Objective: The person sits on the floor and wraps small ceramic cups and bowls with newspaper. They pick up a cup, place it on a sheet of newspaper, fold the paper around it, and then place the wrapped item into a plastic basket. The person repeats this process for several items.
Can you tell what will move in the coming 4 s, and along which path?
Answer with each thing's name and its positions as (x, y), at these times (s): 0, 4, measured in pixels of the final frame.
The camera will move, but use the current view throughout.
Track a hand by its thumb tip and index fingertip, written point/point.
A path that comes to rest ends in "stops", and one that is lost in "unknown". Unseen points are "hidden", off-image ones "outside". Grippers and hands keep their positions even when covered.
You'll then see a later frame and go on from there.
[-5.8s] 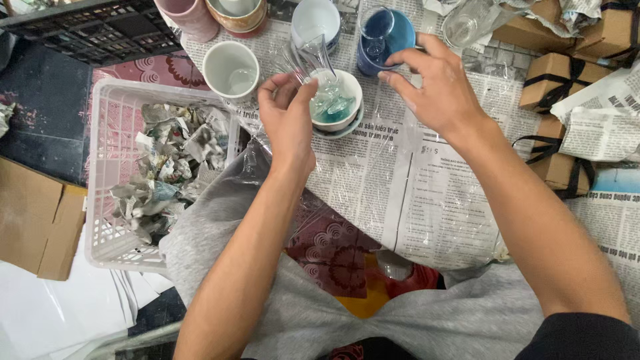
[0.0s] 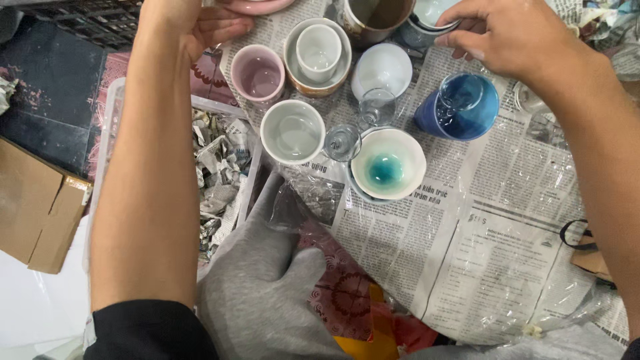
left hand: outside (175, 96)/(161, 80)
right hand: (451, 37)/(444, 21) (542, 107)/(550, 107)

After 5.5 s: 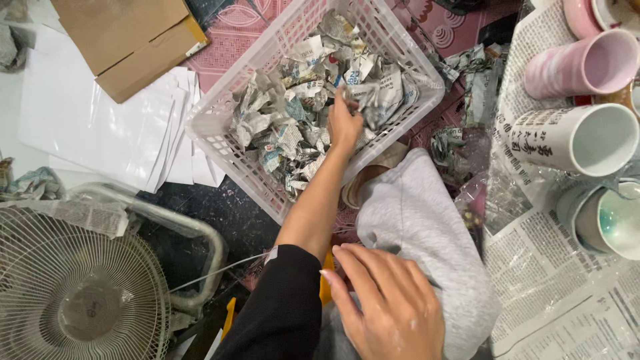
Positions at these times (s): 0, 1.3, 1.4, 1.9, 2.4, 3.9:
newspaper piece with blue and red print: (380, 95) outside (572, 356) outside outside (568, 308)
left hand: (357, 115)/(344, 87) outside outside outside (627, 318)/(620, 300) (548, 316)/(562, 283)
right hand: (334, 275)/(346, 250) outside outside outside outside outside/(539, 355)

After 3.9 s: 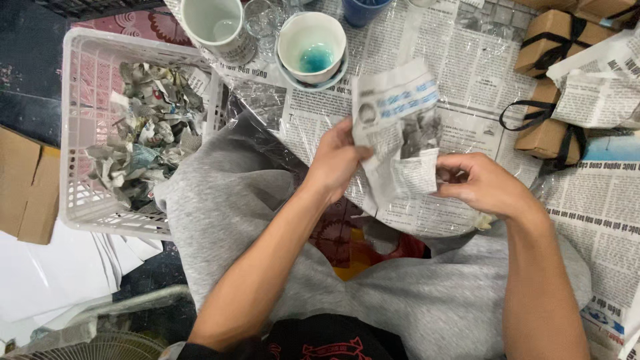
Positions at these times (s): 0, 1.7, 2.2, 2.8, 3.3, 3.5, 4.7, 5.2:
small clear glass: hidden hidden hidden (418, 163) (386, 162) (385, 161) (383, 141) hidden
newspaper piece with blue and red print: (398, 130) (397, 108) (397, 111) (418, 149) (420, 145) (420, 144) (422, 141) (411, 125)
left hand: (375, 148)/(377, 116) (395, 190)/(405, 155) (407, 176)/(393, 122) (341, 176)/(376, 139) (355, 169)/(380, 112) (355, 168)/(387, 109) (360, 150)/(391, 90) (353, 164)/(380, 107)

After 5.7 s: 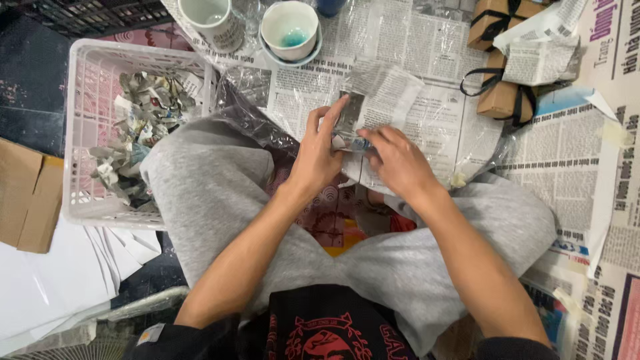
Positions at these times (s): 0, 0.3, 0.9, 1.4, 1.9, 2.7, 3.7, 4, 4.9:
newspaper piece with blue and red print: (374, 112) (370, 125) (368, 143) (363, 133) (356, 138) (360, 144) (362, 151) (382, 137) (395, 142)
left hand: (334, 155)/(345, 99) (339, 162)/(339, 113) (337, 173)/(340, 144) (335, 154)/(323, 127) (345, 166)/(357, 150) (340, 164)/(354, 150) (340, 152)/(344, 140) (339, 146)/(339, 139) (349, 154)/(359, 150)
right hand: (371, 159)/(360, 130) (372, 163)/(361, 143) (375, 174)/(367, 150) (378, 173)/(367, 150) (377, 182)/(366, 157) (383, 184)/(390, 125) (372, 170)/(367, 152) (386, 147)/(376, 140) (393, 142)/(388, 132)

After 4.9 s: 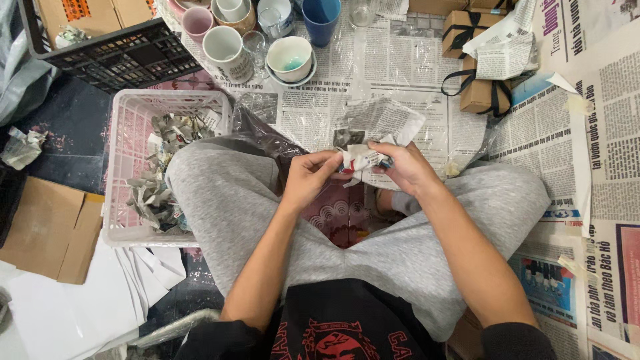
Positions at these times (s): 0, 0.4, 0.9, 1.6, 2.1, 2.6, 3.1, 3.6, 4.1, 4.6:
newspaper piece with blue and red print: (375, 142) (373, 142) (357, 149) (363, 151) (363, 156) (364, 159) (358, 164) (356, 161) (356, 160) (352, 155)
left hand: (336, 156)/(345, 153) (347, 163)/(346, 163) (333, 148)/(339, 157) (336, 162)/(334, 139) (330, 159)/(329, 150) (335, 170)/(334, 149) (336, 174)/(346, 160) (331, 174)/(340, 149) (339, 180)/(345, 163) (332, 170)/(337, 161)
right hand: (373, 143)/(369, 136) (374, 143)/(371, 140) (351, 166)/(354, 141) (365, 151)/(358, 145) (369, 151)/(368, 148) (366, 154)/(360, 151) (361, 165)/(355, 155) (364, 180)/(359, 164) (362, 169)/(356, 168) (357, 171)/(354, 154)

